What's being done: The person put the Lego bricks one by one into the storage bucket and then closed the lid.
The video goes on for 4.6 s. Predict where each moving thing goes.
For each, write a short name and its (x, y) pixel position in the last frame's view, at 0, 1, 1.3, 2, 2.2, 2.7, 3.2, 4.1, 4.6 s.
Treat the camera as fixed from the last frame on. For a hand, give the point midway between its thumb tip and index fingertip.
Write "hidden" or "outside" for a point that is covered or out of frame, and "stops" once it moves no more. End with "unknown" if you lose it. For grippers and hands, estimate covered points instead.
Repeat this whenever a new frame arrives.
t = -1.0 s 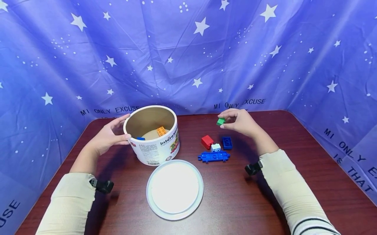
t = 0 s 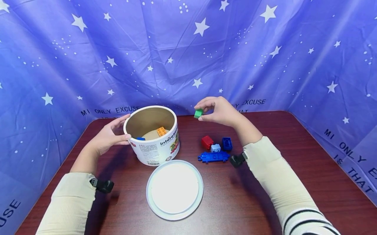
small green brick: (199, 114) (169, 113) (162, 113) (149, 135) stops
right hand: (199, 115) (170, 115) (163, 114) (167, 109) (170, 109) (183, 111) (195, 115) (218, 123) (226, 133)

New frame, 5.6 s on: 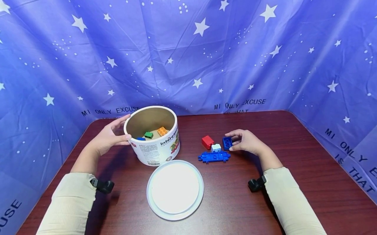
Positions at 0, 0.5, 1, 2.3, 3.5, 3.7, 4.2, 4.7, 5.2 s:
dark blue rectangular brick: (227, 143) (226, 140) (222, 135) (193, 116) (162, 112) (160, 112) (153, 136) stops
right hand: (231, 143) (231, 140) (226, 135) (196, 117) (165, 112) (163, 111) (165, 111) (175, 112) (189, 117)

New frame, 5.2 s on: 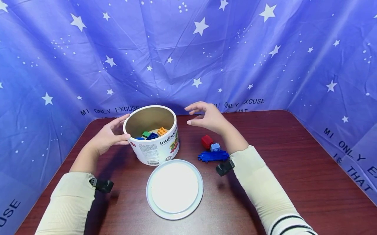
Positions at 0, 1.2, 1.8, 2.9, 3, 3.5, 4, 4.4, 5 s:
small light blue brick: (215, 147) (215, 147) (215, 147) (216, 139) (215, 138) (204, 129) (194, 121) (186, 114) (167, 112)
right hand: (189, 116) (215, 136) (218, 148) (220, 139) (219, 138) (209, 130) (198, 121) (189, 114) (170, 111)

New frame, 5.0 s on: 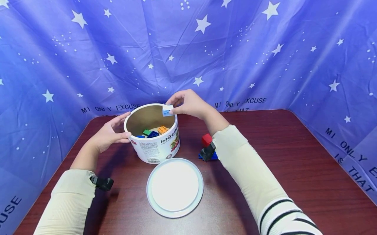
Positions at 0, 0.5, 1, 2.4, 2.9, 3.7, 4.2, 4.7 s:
small light blue brick: (168, 110) (161, 111) (158, 112) hidden hidden hidden hidden hidden
right hand: (171, 110) (164, 110) (163, 109) (189, 119) (202, 124) (211, 134) (210, 139) (209, 140)

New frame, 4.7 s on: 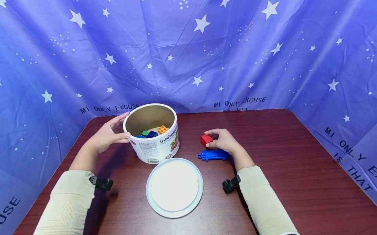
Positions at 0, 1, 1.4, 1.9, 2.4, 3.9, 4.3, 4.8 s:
red brick: (207, 140) (202, 128) (196, 121) (188, 114) (178, 108) hidden hidden hidden
right hand: (208, 140) (204, 129) (198, 121) (190, 114) (179, 107) (163, 111) (168, 113) (179, 116)

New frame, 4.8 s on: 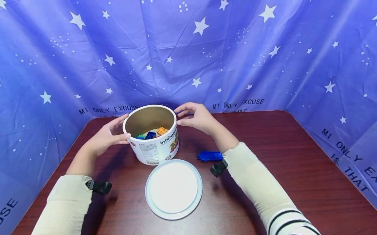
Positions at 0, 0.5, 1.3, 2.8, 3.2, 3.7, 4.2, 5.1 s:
long blue car base piece: (211, 156) (211, 156) (211, 156) (211, 155) (211, 152) (206, 143) (197, 128) (172, 114)
right hand: (178, 117) (196, 126) (218, 135) (222, 160) (222, 157) (219, 148) (211, 133) (187, 117)

